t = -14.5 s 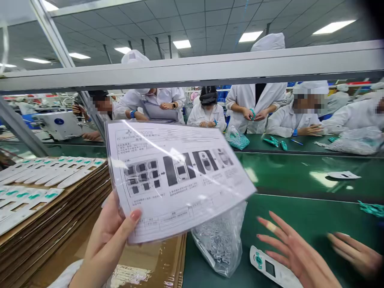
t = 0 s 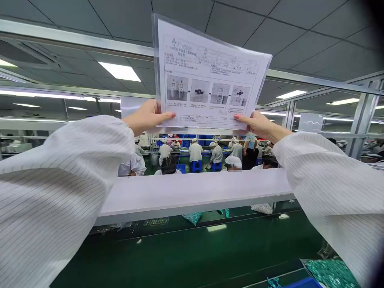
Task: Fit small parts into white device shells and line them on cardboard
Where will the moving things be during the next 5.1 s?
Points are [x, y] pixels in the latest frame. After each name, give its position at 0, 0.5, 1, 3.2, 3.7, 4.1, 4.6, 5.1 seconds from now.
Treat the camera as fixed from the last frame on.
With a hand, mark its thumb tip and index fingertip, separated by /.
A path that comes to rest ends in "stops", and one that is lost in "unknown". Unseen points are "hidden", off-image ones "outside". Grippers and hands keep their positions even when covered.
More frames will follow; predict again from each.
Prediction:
laminated instruction sheet with pale part photos: [210, 80] [204, 91] [206, 93] [263, 113] stops
laminated instruction sheet with round button photos: hidden hidden hidden outside outside [178, 231] [188, 96] [187, 100]
right hand: [233, 115]/[232, 113] [228, 119]/[227, 116] [230, 110]/[229, 107] outside outside unknown

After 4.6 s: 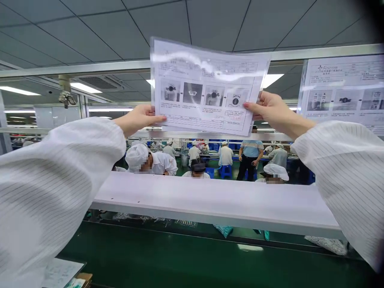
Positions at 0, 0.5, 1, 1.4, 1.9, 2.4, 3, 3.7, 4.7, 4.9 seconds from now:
laminated instruction sheet with round button photos: [207, 90] [206, 94] [204, 95] [202, 100] [198, 101] [198, 101] [197, 101] [201, 101] [196, 98] [204, 96]
left hand: [169, 119]/[170, 116] [171, 124]/[170, 125] [170, 127]/[169, 127] [165, 90]/[165, 96] [156, 69]/[156, 70] [157, 71]/[153, 69] [161, 70]/[154, 70] [165, 66]/[153, 66] [166, 72]/[158, 75] [179, 83]/[171, 76]
right hand: [243, 105]/[241, 98] [242, 102]/[239, 99] [240, 103]/[238, 99] [238, 97]/[238, 93] [242, 64]/[250, 62] [243, 67]/[242, 64] [242, 61]/[241, 65] [241, 60]/[242, 63] [256, 73]/[271, 52] [285, 101]/[305, 66]

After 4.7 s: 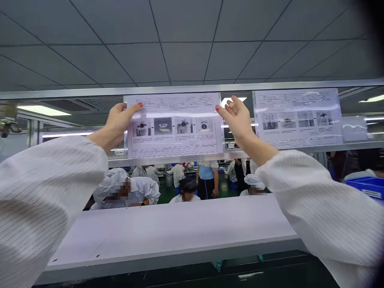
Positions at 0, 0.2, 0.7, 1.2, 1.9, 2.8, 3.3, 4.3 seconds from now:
laminated instruction sheet with round button photos: [174, 125] [181, 123] [214, 116] [120, 150] stops
laminated instruction sheet with dark assembly photos: outside outside outside outside hidden outside [58, 137] [51, 142]
left hand: [144, 106]/[136, 107] [156, 114]/[149, 109] [178, 113]/[173, 109] outside unknown
right hand: [216, 108]/[225, 95] [238, 129]/[244, 107] [242, 145]/[240, 119] unknown

